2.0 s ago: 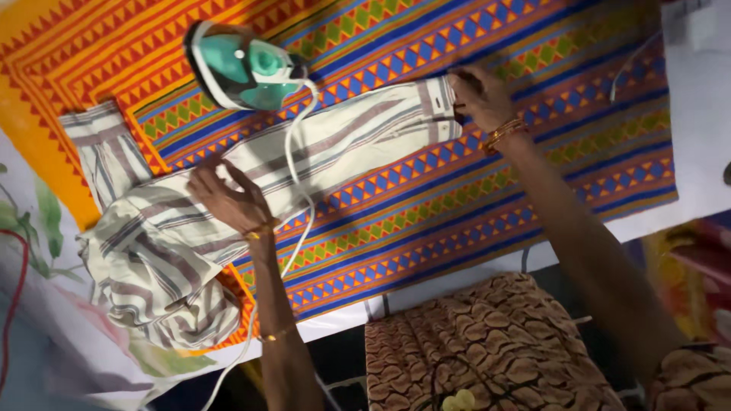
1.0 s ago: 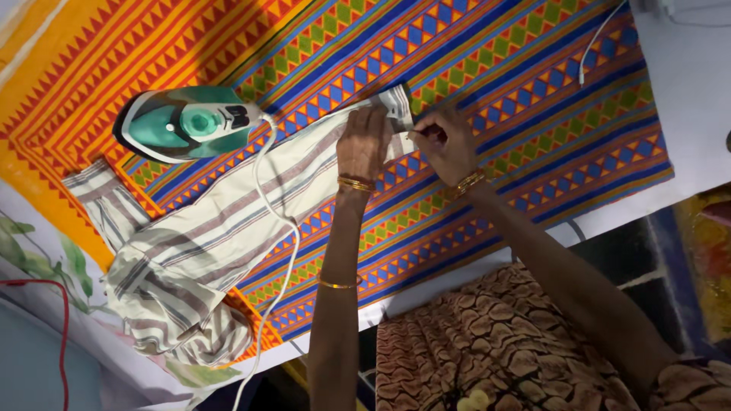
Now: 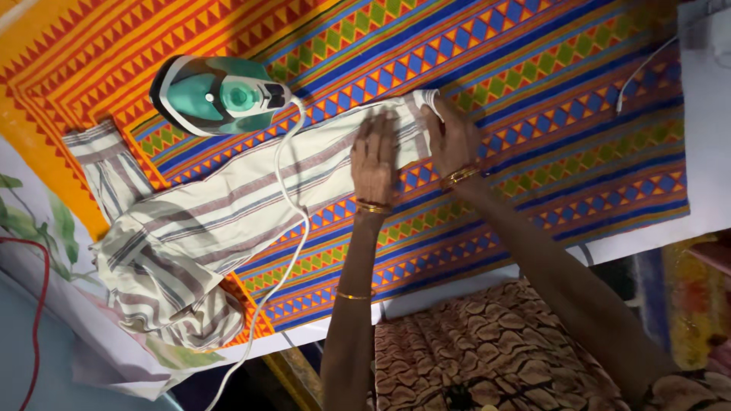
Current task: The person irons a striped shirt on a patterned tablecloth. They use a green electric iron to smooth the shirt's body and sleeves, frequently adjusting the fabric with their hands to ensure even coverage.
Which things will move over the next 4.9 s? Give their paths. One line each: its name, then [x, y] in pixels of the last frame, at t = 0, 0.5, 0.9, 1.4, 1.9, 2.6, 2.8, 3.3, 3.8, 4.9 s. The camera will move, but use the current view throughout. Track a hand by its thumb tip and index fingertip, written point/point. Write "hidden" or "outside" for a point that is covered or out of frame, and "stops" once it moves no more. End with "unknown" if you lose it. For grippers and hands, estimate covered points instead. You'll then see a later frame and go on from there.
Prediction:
green and white electric iron: [219, 97] [219, 97] [219, 97] [219, 97] [219, 97] [246, 118] [235, 143] [309, 213] [315, 220] [261, 249]
striped shirt: [234, 217] [219, 226] [214, 228] stops
left hand: [395, 142]/[391, 116] [399, 154]/[379, 115] [383, 167]/[366, 133] [244, 235]/[218, 219] [214, 227]/[162, 223] [283, 251]/[273, 249] [299, 251]/[289, 254] [295, 259]/[300, 259] [267, 246]/[279, 248] [234, 268]/[249, 269]
right hand: [427, 109]/[429, 100] [434, 112]/[439, 90] [398, 133]/[410, 92] [377, 146]/[385, 94] [380, 145]/[390, 93] [273, 112]/[271, 84] [242, 125]/[242, 98] [342, 210]/[334, 170] [339, 220]/[334, 187] [286, 247]/[270, 220]

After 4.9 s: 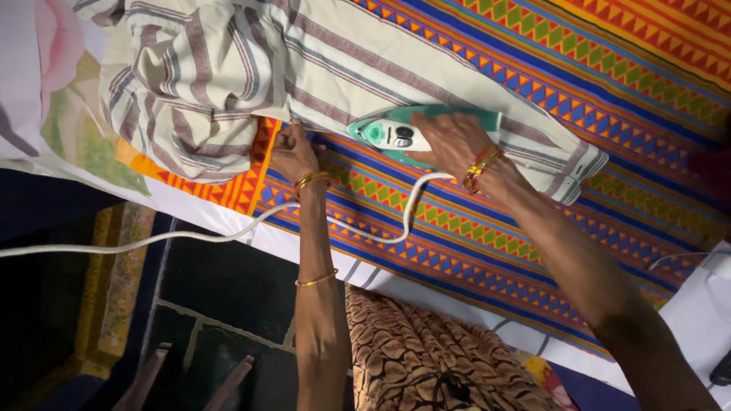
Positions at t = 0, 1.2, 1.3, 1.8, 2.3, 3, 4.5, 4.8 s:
green and white electric iron: [417, 136] [386, 118] [383, 114] [422, 120] [450, 98] [485, 112] [547, 164] [494, 137]
left hand: [292, 119]/[301, 133] [299, 124]/[301, 130] [299, 125]/[300, 131] [296, 124]/[298, 131] [327, 135]/[313, 128] [421, 100]/[420, 53] [361, 85]/[341, 41] [364, 85]/[346, 42]
right hand: [409, 153]/[421, 121] [378, 138]/[383, 104] [378, 130]/[384, 101] [412, 127]/[443, 101] [438, 96]/[469, 89] [467, 113]/[495, 116] [524, 171]/[575, 153] [469, 143]/[506, 133]

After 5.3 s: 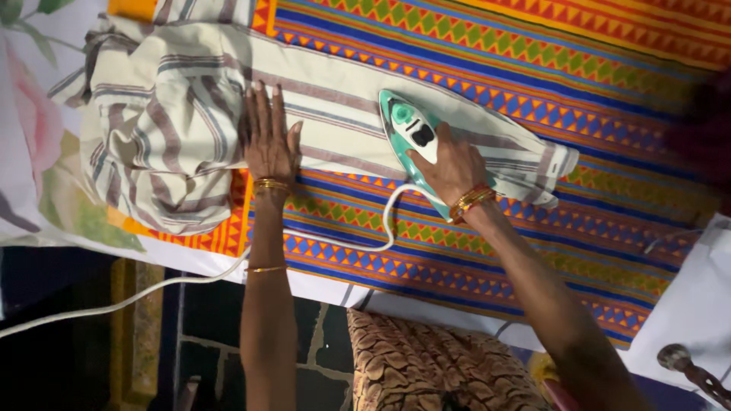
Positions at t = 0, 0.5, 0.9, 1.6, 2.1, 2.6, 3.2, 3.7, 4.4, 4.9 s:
green and white electric iron: [425, 144] [347, 100] [293, 64] [402, 124] [355, 92] [329, 80] [424, 164] [388, 174] [399, 197] [465, 222]
left hand: [298, 120]/[275, 87] [273, 116]/[252, 82] [272, 115]/[244, 81] [254, 76]/[250, 59] [226, 5]/outside [280, 147]/[269, 110] [276, 168]/[261, 165] [262, 157]/[267, 163] [264, 161]/[268, 168] [323, 168]/[316, 155]
right hand: [408, 152]/[437, 137] [345, 112]/[375, 93] [294, 74]/[320, 47] [404, 127]/[434, 118] [353, 115]/[381, 101] [314, 92]/[345, 74] [415, 165]/[441, 145] [383, 184]/[399, 155] [377, 200]/[397, 181] [450, 214]/[477, 183]

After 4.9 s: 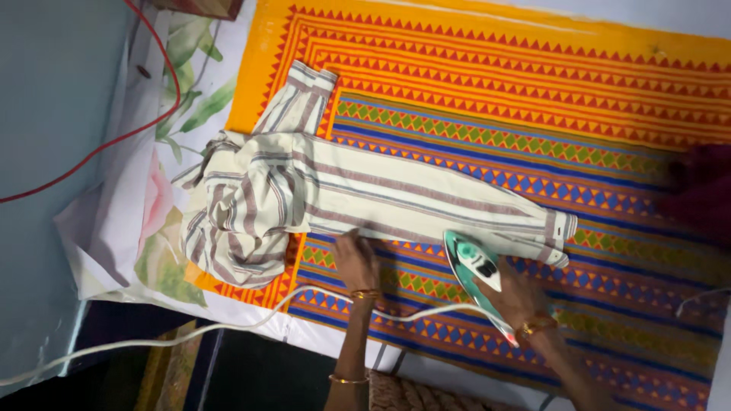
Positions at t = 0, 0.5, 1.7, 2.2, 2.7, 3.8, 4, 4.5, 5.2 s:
green and white electric iron: [482, 276] [534, 214] [636, 189] [655, 194] stops
striped shirt: [318, 188] [318, 188] [318, 188] [318, 188] [321, 189] [308, 169] [307, 181] [304, 185] [308, 191]
left hand: [361, 239]/[356, 229] [398, 217]/[379, 189] [403, 218]/[384, 189] [375, 193]/[372, 174] [351, 167]/[364, 143] [278, 181]/[273, 159] [295, 214]/[300, 192] [297, 218]/[302, 200] [313, 226]/[315, 217]
right hand: [474, 280]/[498, 253] [539, 237]/[544, 218] [613, 208]/[634, 196] [598, 256]/[595, 251] [548, 228]/[547, 207] [527, 208]/[508, 192] [518, 223]/[498, 207] [505, 184]/[514, 171] [520, 182]/[538, 180]

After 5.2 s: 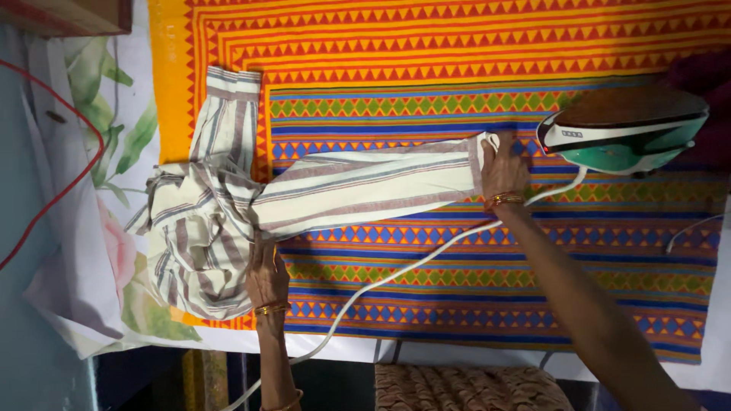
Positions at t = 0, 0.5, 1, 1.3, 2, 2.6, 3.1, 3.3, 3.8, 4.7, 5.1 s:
green and white electric iron: [625, 130] [625, 130] [625, 130] [625, 130] [588, 109] [458, 188] [452, 159] [453, 168] [454, 153] [469, 204] [380, 217]
left hand: [274, 248]/[274, 238] [265, 245]/[269, 235] [263, 251]/[269, 241] [275, 255]/[279, 236] [396, 211]/[386, 184] [404, 212]/[382, 181] [406, 213]/[384, 182] [405, 214]/[383, 183] [402, 214]/[381, 184] [332, 238]/[321, 221] [299, 232]/[280, 242]
right hand: [483, 142]/[502, 135] [493, 175]/[513, 157] [492, 179]/[504, 180] [514, 177]/[527, 176] [585, 132]/[610, 125] [449, 203]/[471, 186] [443, 164]/[467, 158] [443, 172]/[467, 164] [447, 153]/[469, 137] [471, 214]/[488, 182] [386, 232]/[392, 196]

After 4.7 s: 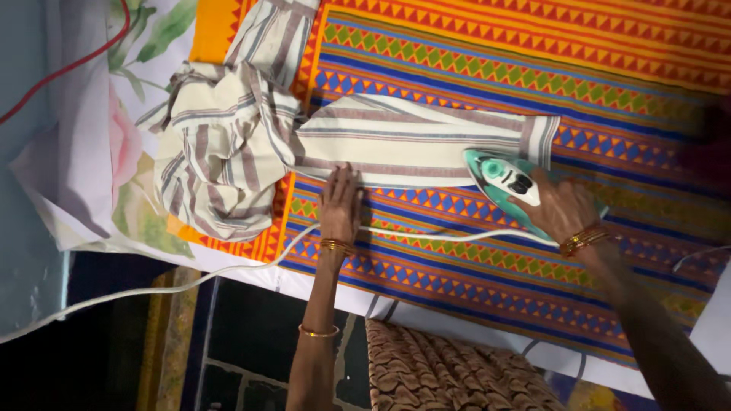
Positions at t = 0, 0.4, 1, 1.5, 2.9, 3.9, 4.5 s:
green and white electric iron: [516, 188] [427, 179] [370, 180] [402, 144] [429, 158] [454, 156] [469, 162]
left hand: [360, 190]/[353, 170] [326, 176]/[302, 182] [313, 183]/[301, 185] [320, 180]/[301, 168] [379, 163]/[358, 135] [366, 197]/[341, 173] [382, 195]/[379, 177]
right hand: [510, 200]/[535, 173] [421, 197]/[435, 162] [351, 196]/[372, 166] [387, 147]/[418, 138] [415, 153]/[442, 148] [439, 148]/[465, 145] [453, 155]/[480, 152]

